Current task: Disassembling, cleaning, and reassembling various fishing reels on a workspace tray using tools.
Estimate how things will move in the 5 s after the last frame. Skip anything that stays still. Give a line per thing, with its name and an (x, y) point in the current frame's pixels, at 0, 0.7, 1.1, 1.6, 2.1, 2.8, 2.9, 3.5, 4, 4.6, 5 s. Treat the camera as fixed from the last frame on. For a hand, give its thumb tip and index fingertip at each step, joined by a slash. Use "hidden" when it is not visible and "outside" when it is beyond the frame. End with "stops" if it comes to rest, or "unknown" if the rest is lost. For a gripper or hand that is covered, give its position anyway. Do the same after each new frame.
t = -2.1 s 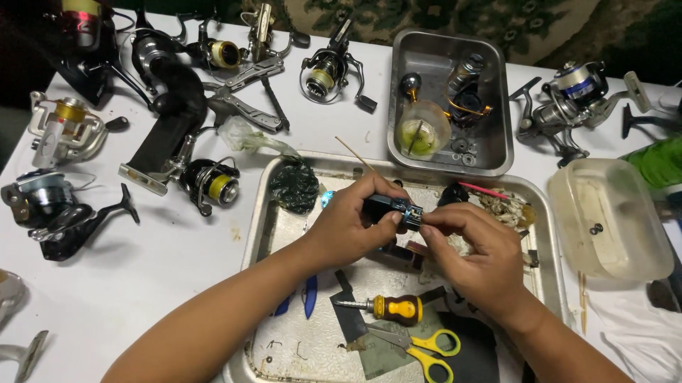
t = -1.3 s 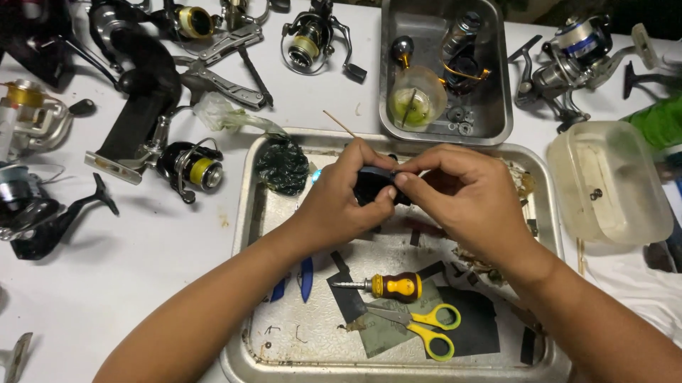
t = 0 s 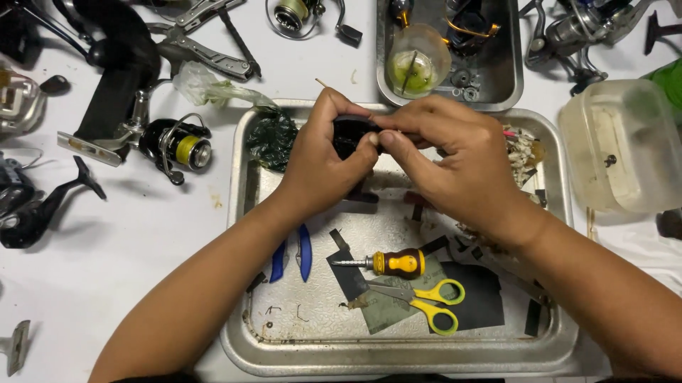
black and blue reel body: (354, 136) (383, 145) (394, 152) (394, 152) (379, 125) (426, 188) (427, 202) (360, 207) (347, 179) (372, 164) (380, 188)
long maroon-handled screwdriver: (418, 200) (418, 200) (418, 200) (418, 200) (418, 200) (418, 200) (418, 200) (418, 200) (418, 200) (496, 161) (582, 153)
left hand: (374, 138)/(363, 118) (378, 138)/(387, 123) (386, 167)/(410, 121) (379, 171)/(402, 106) (354, 109)/(384, 80) (331, 155)/(381, 134) (335, 156)/(392, 141) (362, 185)/(386, 178) (342, 167)/(358, 142) (370, 142)/(388, 125) (379, 155)/(397, 150)
right hand: (384, 135)/(376, 121) (422, 147)/(421, 141) (438, 152)/(433, 150) (444, 161)/(435, 128) (492, 215)/(489, 158) (486, 125)/(443, 95) (470, 124)/(414, 104) (406, 122)/(390, 91) (471, 197)/(462, 184) (496, 168)/(484, 164) (643, 138)/(612, 119)

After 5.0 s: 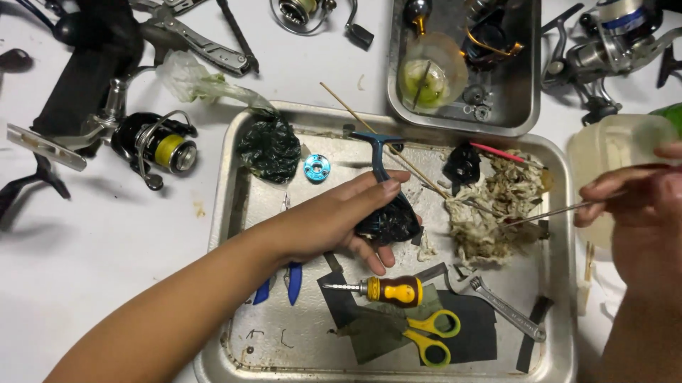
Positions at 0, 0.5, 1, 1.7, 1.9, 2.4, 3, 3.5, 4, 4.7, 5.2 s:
black and blue reel body: (389, 217) (390, 216) (391, 219) (393, 220) (396, 219) (393, 216) (391, 209) (387, 204) (373, 182) stops
long maroon-handled screwdriver: (607, 200) (598, 214) (557, 209) (559, 218) (564, 220) (593, 229) (630, 231) (531, 206) (429, 269) (650, 228) (555, 314)
clump of dirty tissue scraps: (483, 240) (483, 240) (483, 240) (483, 240) (483, 240) (483, 240) (483, 240) (483, 240) (483, 230) (481, 292) (471, 269)
left hand: (394, 186)/(408, 173) (396, 187)/(408, 174) (399, 185)/(408, 179) (400, 188)/(423, 183) (401, 184)/(425, 182) (392, 172)/(425, 180) (386, 170)/(418, 177) (384, 169)/(413, 167) (365, 147)/(400, 145) (362, 146)/(399, 145) (360, 144)/(396, 141)
right hand: (672, 189)/(637, 163) (630, 224)/(575, 205) (548, 215)/(579, 195) (561, 223)/(593, 205) (572, 228)/(601, 207) (639, 241)/(555, 215) outside/(657, 206) (528, 247)/(523, 211) (431, 287)/(428, 274) (624, 238)/(660, 203) (544, 323)/(554, 314)

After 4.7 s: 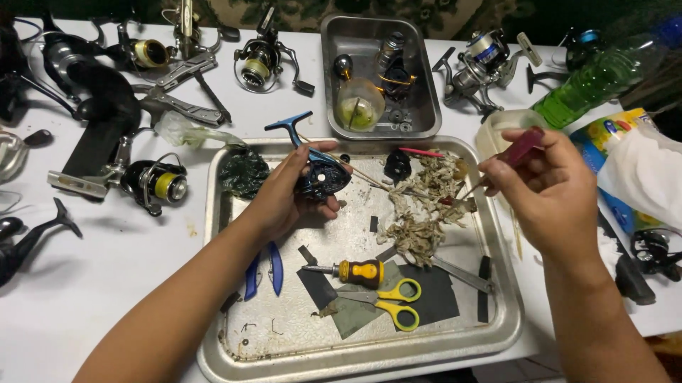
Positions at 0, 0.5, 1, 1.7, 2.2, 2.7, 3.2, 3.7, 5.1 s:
black and blue reel body: (322, 174) (321, 174) (316, 170) (318, 174) (317, 173) (317, 174) (322, 177) (332, 189) (354, 189)
long maroon-handled screwdriver: (501, 164) (486, 259) (513, 264) (454, 229) (463, 242) (454, 246) (459, 260) stops
left hand: (306, 147)/(336, 148) (304, 145)/(334, 145) (296, 140)/(328, 142) (301, 144)/(329, 144) (297, 142)/(327, 144) (299, 144)/(330, 143) (302, 143)/(330, 133) (314, 157)/(348, 185) (342, 194)/(359, 164)
right hand: (485, 172)/(498, 146) (479, 267)/(485, 258) (527, 287)/(510, 263) (465, 245)/(454, 227) (489, 264)/(465, 237) (471, 262)/(456, 243) (401, 189)/(393, 169) (319, 145)/(312, 121) (395, 149)/(387, 139)

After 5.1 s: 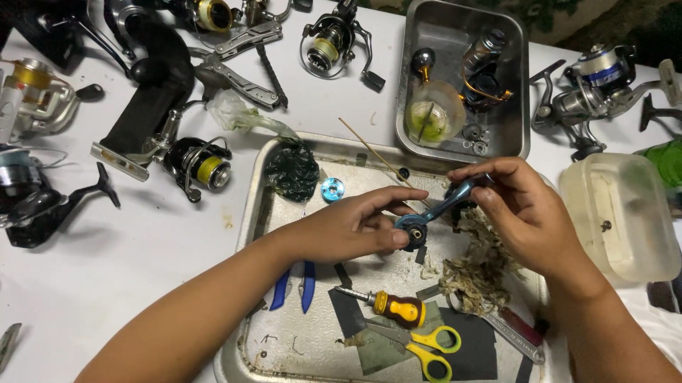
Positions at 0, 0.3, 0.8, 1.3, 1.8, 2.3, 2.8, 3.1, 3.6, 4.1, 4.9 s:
black and blue reel body: (416, 227) (414, 231) (419, 229) (437, 222) (671, 206) (628, 185) (609, 190) (607, 189) (601, 184) (616, 183) (616, 183)
black rotor with gold bail: (484, 90) (484, 90) (484, 90) (484, 90) (484, 90) (484, 90) (484, 90) (484, 90) (484, 90) (484, 92) (528, 103)
left hand: (404, 238)/(427, 196) (405, 245)/(428, 201) (399, 242)/(431, 206) (404, 235)/(429, 206) (404, 253)/(420, 229) unknown
right hand: (478, 190)/(468, 174) (483, 201)/(476, 185) (491, 211)/(487, 192) (522, 225)/(519, 202) outside outside outside outside (681, 205)/outside (502, 108)/(510, 80) (587, 94)/(571, 87)

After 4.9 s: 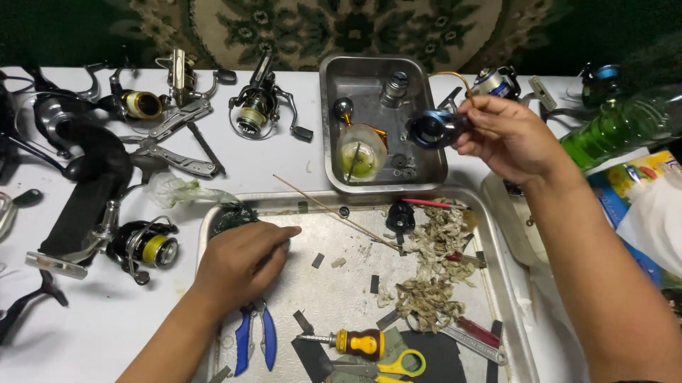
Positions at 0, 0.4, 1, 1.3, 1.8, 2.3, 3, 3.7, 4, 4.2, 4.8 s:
black rotor with gold bail: (437, 128) (449, 137) (516, 138) (584, 192) (556, 229) (558, 223) hidden hidden hidden hidden hidden
small plastic cup of green liquid: (361, 153) (361, 153) (361, 153) (361, 153) (361, 153) (361, 153) (361, 153) (368, 150) (370, 153) (368, 153) (366, 184)
left hand: (286, 244)/(297, 233) (285, 248)/(296, 237) (283, 248)/(295, 234) (281, 242)/(290, 233) (265, 234)/(278, 224) (275, 240)/(287, 229) (286, 243)/(295, 234) (283, 242)/(295, 234) (281, 242)/(294, 235) (282, 241)/(295, 234) (286, 246)/(290, 213)
right hand: (473, 116)/(460, 112) (486, 126)/(475, 121) (570, 126)/(554, 122) (623, 201)/(606, 192) (587, 256)/(570, 240) (583, 258)/(564, 238) (411, 130)/(406, 126) (385, 123)/(383, 119) (388, 125)/(386, 121) (386, 127)/(382, 124) (381, 161)/(372, 157)

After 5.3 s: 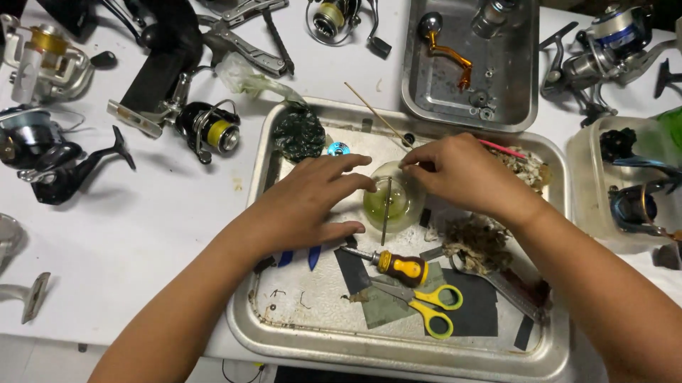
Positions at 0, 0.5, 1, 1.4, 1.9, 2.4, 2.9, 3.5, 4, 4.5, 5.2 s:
small plastic cup of green liquid: (393, 199) (383, 207) (379, 200) (383, 202) (382, 202) (376, 211) (374, 210) (377, 206) stops
thin metal shaft: (386, 211) (386, 211) (372, 221) (424, 137) (398, 161) hidden hidden hidden hidden hidden hidden
left hand: (362, 229)/(370, 189) (357, 220)/(357, 207) (354, 219)/(357, 205) (353, 214)/(355, 202) stops
right hand: (410, 170)/(401, 167) (399, 195)/(396, 191) (384, 212)/(380, 211) (441, 155)/(436, 145) (416, 167)/(419, 160) (377, 197)/(393, 205) (368, 189)/(383, 196) (367, 174)/(384, 181) (371, 176)/(386, 179) (374, 184)/(383, 175) (380, 174)/(388, 172)

